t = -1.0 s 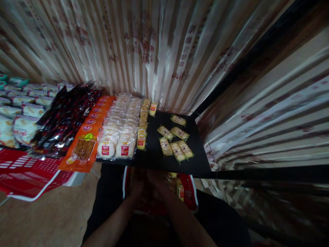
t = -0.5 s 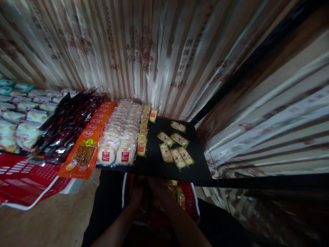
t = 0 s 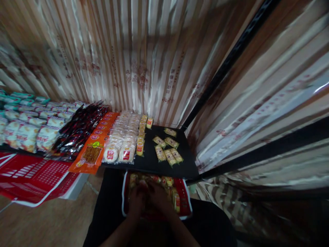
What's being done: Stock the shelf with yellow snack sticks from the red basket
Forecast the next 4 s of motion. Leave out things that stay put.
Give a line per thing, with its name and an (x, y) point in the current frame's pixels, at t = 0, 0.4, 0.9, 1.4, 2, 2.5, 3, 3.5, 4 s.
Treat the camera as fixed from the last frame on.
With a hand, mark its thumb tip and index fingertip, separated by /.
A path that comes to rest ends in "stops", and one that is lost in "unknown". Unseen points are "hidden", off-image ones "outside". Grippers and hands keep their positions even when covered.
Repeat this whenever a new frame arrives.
yellow snack pack: hidden (145, 176) (143, 155) (142, 155) (141, 153) stops
left hand: (141, 193)/(143, 186) (140, 192)/(144, 181) (138, 168)/(141, 156) (139, 167)/(142, 155) (139, 170)/(143, 158) (150, 177)/(156, 167) (159, 158)/(158, 153) (158, 158)/(157, 154) (158, 155)/(159, 152)
right hand: (147, 186)/(145, 182) (146, 186)/(145, 179) (144, 162)/(143, 156) (143, 158)/(143, 152) (146, 159)/(147, 153) (164, 167)/(161, 161) (166, 164)/(163, 155) (165, 162)/(162, 154) (163, 155)/(161, 153)

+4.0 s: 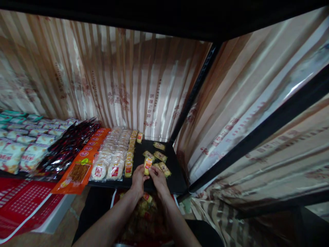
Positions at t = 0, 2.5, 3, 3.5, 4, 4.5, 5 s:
yellow snack pack: (148, 165) (139, 139) stops
yellow snack pack: (149, 155) hidden (148, 155) (152, 151) (149, 153) (150, 153) (143, 144)
left hand: (145, 169)/(146, 166) (146, 141)/(146, 141) (149, 158)/(149, 154) (150, 158)/(146, 151) (149, 158)/(144, 152) (148, 158)/(148, 154) (144, 153)/(144, 150)
right hand: (149, 168)/(148, 167) (146, 141)/(145, 139) (150, 159)/(146, 153) (154, 152)/(153, 149) (151, 154)/(151, 150) (151, 152)/(152, 147) (143, 146)/(144, 145)

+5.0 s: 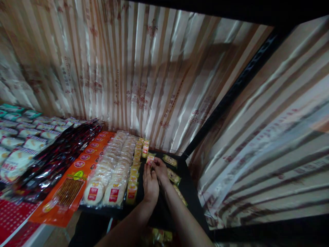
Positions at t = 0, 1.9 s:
yellow snack pack: (174, 176) (167, 171)
left hand: (152, 172)/(151, 166) (158, 182)/(156, 173)
right hand: (150, 161)/(152, 159) (169, 168)/(168, 167)

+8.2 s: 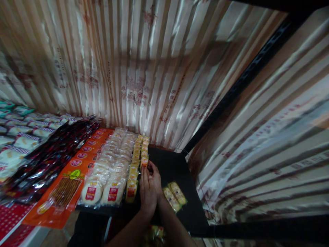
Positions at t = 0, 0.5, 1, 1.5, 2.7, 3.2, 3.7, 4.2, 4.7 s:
right hand: (146, 170)/(147, 163) (153, 154)/(152, 150) (141, 147)/(148, 147) (145, 144)/(149, 149) (149, 141)/(147, 142) (152, 142)/(148, 142) (158, 152)/(155, 149) (179, 196)/(178, 188) (186, 201)/(183, 191)

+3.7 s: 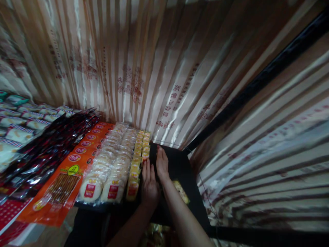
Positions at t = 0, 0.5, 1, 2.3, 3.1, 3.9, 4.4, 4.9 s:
yellow snack pack: (173, 200) (173, 200) (174, 203) (157, 186) (147, 164) (144, 164) stops
yellow snack pack: (181, 192) (178, 192) (179, 193) hidden (177, 204) (177, 204) (175, 203) (174, 221)
left hand: (152, 180)/(154, 164) (163, 201)/(169, 191) (166, 219)/(175, 203) (155, 195)/(153, 180) (151, 189)/(150, 175) (148, 194)/(147, 172) (164, 216)/(170, 196) (170, 226)/(174, 212)
right hand: (161, 149)/(158, 146) (182, 196)/(180, 188) (189, 202)/(186, 191) (162, 204)/(159, 190) (150, 170)/(148, 167) (153, 174)/(152, 166) (179, 210)/(177, 198) (182, 223)/(176, 212)

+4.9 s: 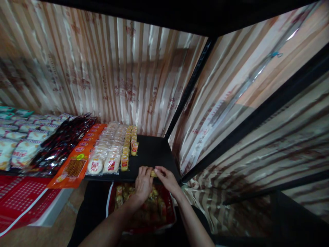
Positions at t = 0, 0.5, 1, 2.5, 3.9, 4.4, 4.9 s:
yellow snack pack: (153, 174) (143, 163) (138, 151) (134, 150) (134, 152) stops
left hand: (150, 176)/(153, 169) (141, 166)/(140, 158) (140, 166)/(139, 157) (138, 166)/(135, 154) unknown
right hand: (157, 170)/(155, 168) (145, 168)/(143, 163) (141, 155)/(141, 153) (135, 153)/(137, 146) unknown

